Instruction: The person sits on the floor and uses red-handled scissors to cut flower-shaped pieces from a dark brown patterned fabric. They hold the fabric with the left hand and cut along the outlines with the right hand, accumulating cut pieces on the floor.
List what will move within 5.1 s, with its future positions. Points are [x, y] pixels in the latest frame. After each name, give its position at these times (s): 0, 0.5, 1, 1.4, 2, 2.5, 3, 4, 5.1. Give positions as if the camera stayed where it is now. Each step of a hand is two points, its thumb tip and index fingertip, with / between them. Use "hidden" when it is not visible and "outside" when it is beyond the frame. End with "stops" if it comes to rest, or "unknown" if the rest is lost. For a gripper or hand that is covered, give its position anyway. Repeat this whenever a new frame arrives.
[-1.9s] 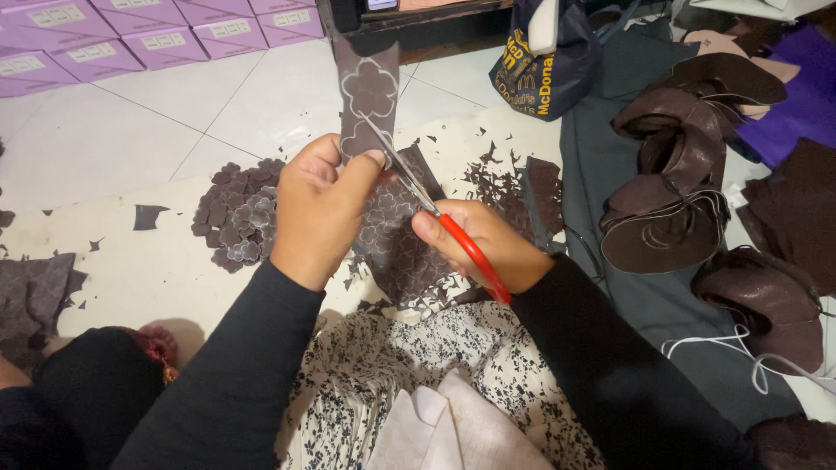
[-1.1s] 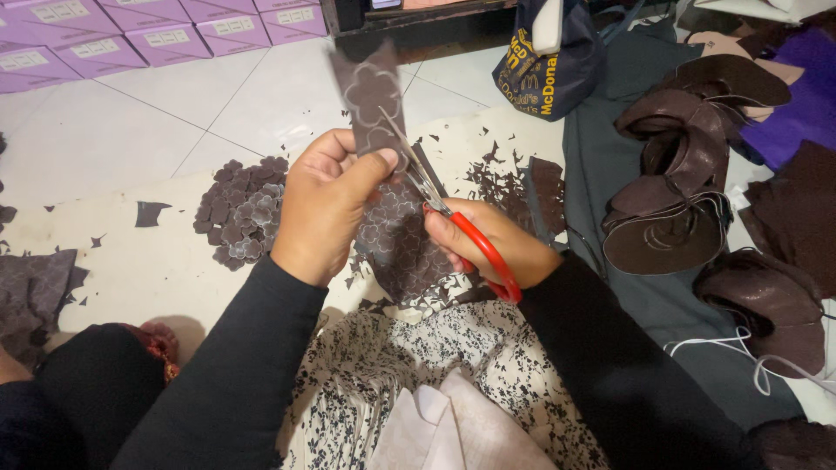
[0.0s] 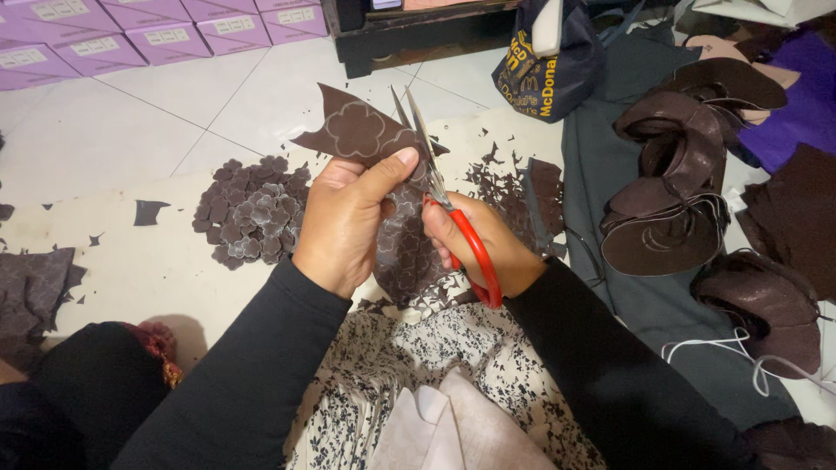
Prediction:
red-handled scissors: [445, 204] [447, 204] [443, 202] [443, 199] [453, 188] [435, 207] stops
brown fabric flower piece: [368, 133] [369, 135] [367, 138] [363, 134] [383, 129] [360, 119] [361, 121] [378, 114] [384, 118]
left hand: [408, 154]/[408, 150] [412, 158]/[412, 155] [407, 152]/[410, 161] [399, 151]/[403, 155] [408, 166]/[411, 161] [394, 149]/[398, 141] [395, 150]/[400, 148] [380, 150]/[376, 107] [382, 151]/[356, 88]
right hand: [429, 209]/[433, 236] [435, 214]/[432, 235] [428, 203]/[438, 240] [431, 205]/[442, 244] [428, 201]/[421, 209] [408, 223]/[421, 234] [414, 209]/[429, 241] [416, 221]/[433, 247] [418, 216]/[421, 244]

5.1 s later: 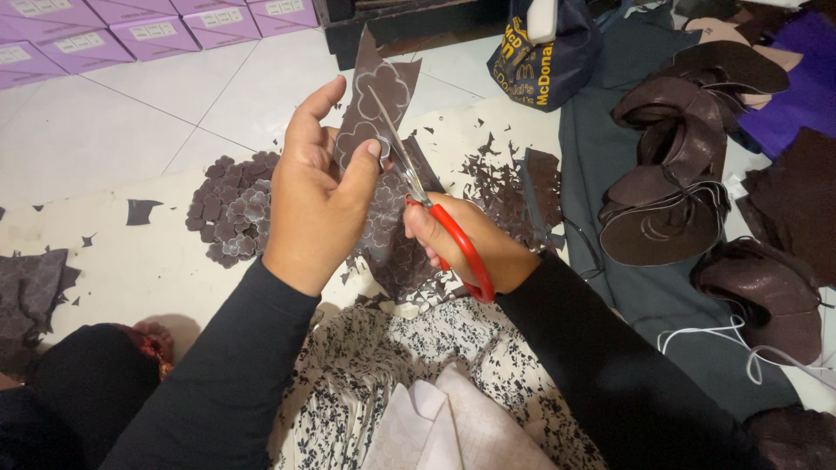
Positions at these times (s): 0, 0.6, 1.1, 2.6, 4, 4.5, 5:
brown fabric flower piece: [374, 111] [371, 107] [372, 106] [379, 114] [382, 119] [381, 128] [383, 131]
left hand: [373, 146]/[343, 81] [372, 145]/[344, 83] [371, 144]/[343, 89] [367, 140]/[374, 154] stops
right hand: [411, 211]/[416, 239] [411, 207]/[415, 239] [411, 205]/[430, 243] [414, 210]/[436, 240] stops

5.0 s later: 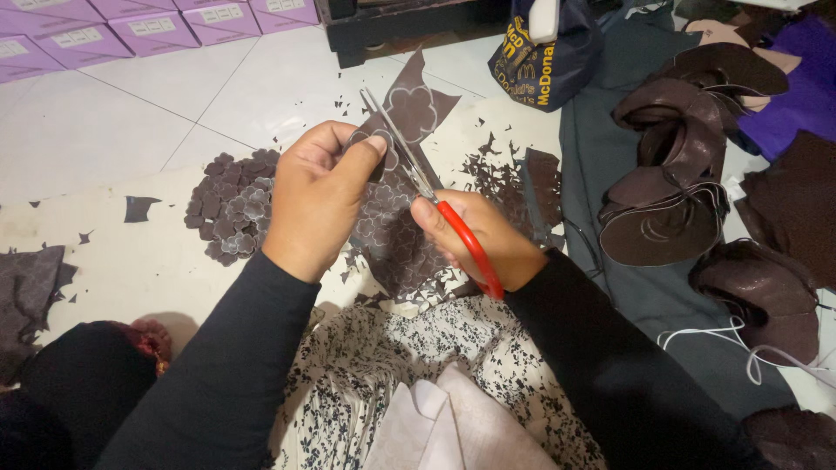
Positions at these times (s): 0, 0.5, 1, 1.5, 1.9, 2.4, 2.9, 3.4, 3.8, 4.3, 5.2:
brown fabric flower piece: [387, 129] [384, 135] [384, 146] [376, 147] [377, 131] [372, 138] [370, 139] [369, 138] [367, 132] [367, 134] [360, 134]
left hand: [376, 140]/[375, 152] [372, 143]/[371, 156] [386, 152]/[388, 154] [378, 148]/[381, 150] [381, 142]/[390, 139] [380, 147]/[391, 143] [379, 148]/[389, 144] [380, 148]/[393, 147] [375, 143]/[388, 141] [378, 147]/[388, 149] [366, 141]/[379, 150]
right hand: [418, 204]/[445, 240] [417, 209]/[451, 242] [420, 209]/[443, 240] [421, 210]/[450, 244] [417, 201]/[431, 234] [417, 202]/[440, 235] [414, 209]/[431, 238] [417, 206]/[435, 239] [415, 209]/[413, 222] [415, 208]/[423, 240] [416, 217]/[433, 243]

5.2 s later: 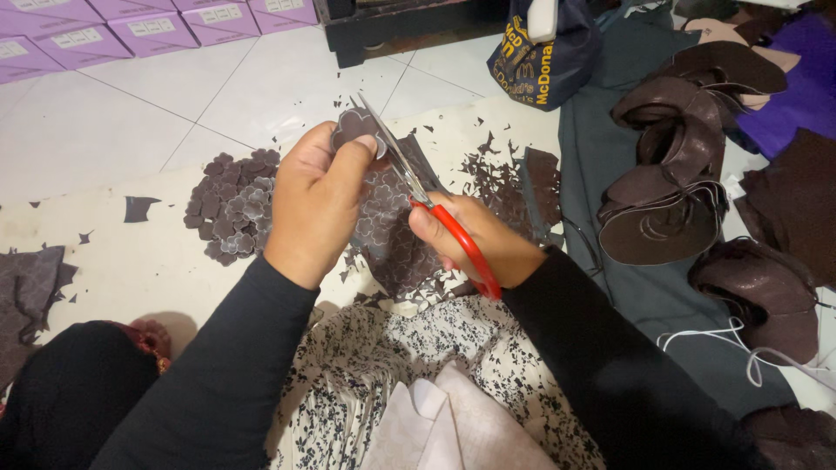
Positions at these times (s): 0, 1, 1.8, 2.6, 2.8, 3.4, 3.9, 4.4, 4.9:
red-handled scissors: [430, 204] [432, 206] [432, 206] [438, 200] [438, 201] [437, 201] [437, 198] [438, 195] [484, 162]
brown fabric flower piece: [358, 133] [360, 136] [361, 139] [379, 145] [382, 151] [378, 151] [378, 144] [364, 142] [413, 180]
left hand: [364, 140]/[376, 149] [370, 145]/[379, 158] [372, 149]/[379, 159] [381, 151]/[378, 144] [384, 158]/[376, 154] [379, 153]/[378, 147] [375, 139]/[377, 144] [363, 139]/[363, 146] [405, 187]/[397, 187]
right hand: [414, 216]/[431, 242] [416, 216]/[433, 238] [419, 216]/[440, 244] [424, 209]/[426, 245] [424, 208]/[432, 240] [421, 204]/[444, 242] [422, 198]/[438, 237] [423, 195]/[440, 239] [433, 193]/[456, 184]

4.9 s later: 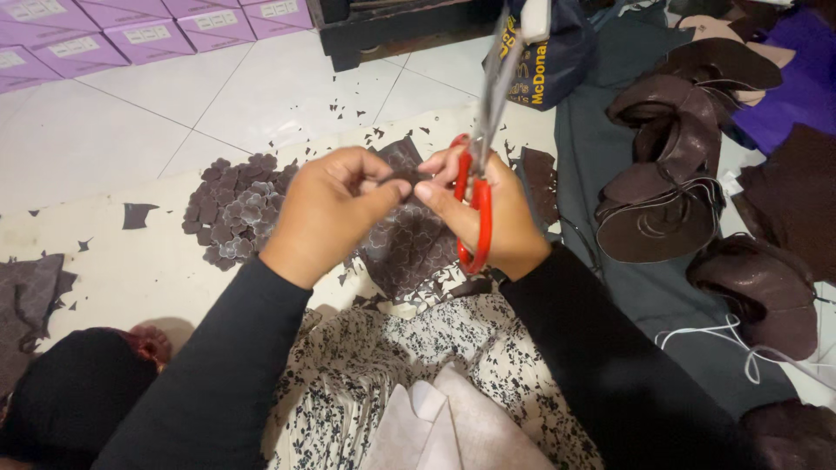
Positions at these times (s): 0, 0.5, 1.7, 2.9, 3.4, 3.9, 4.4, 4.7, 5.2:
red-handled scissors: [478, 163] [483, 157] [490, 152] [425, 203] stops
brown fabric flower piece: [408, 183] [416, 189] [410, 177] [368, 142] [369, 144] [368, 147] [362, 143] [359, 144] [368, 150]
left hand: [401, 189]/[392, 190] [411, 209]/[412, 176] [417, 182]/[412, 183] [377, 149]/[384, 157] [378, 151]/[383, 163] [378, 153]/[385, 165] [375, 151]/[379, 164] stops
right hand: [428, 195]/[451, 186] [433, 184]/[454, 180] [435, 183]/[455, 173] [397, 232]/[416, 233] [405, 217]/[416, 237] [398, 228]/[409, 236] [411, 210]/[440, 244] [407, 211]/[434, 243] [408, 214]/[430, 246]

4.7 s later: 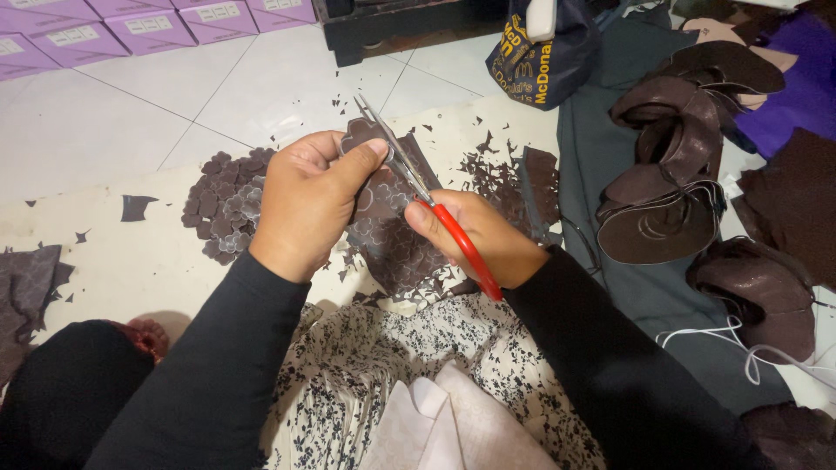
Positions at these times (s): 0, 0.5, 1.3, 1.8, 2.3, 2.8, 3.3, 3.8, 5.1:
red-handled scissors: [431, 202] [434, 204] [431, 199] [429, 194] [445, 169] [434, 174] [487, 143] [472, 155] [435, 185]
brown fabric flower piece: [364, 138] [373, 145] [378, 145] [372, 144] [327, 162] hidden hidden hidden hidden
pointed brown fabric scrap with flower outline: [380, 200] [380, 200] [380, 200] [380, 200] [361, 183] [347, 170] [423, 177] [423, 175] [365, 116]
left hand: [376, 147]/[380, 160] [382, 148]/[382, 155] [385, 148]/[385, 152] [376, 146]/[381, 151] [331, 160]/[338, 167] [340, 139]/[329, 124] [399, 168]/[406, 160] [410, 183]/[408, 171] [363, 129]/[356, 123]
right hand: [411, 207]/[438, 239] [412, 210]/[434, 242] [409, 199]/[433, 236] [408, 196]/[434, 238] [434, 169]/[449, 215] [405, 194]/[426, 207] [435, 182]/[451, 170] [426, 185]/[440, 167] [406, 213]/[417, 227]

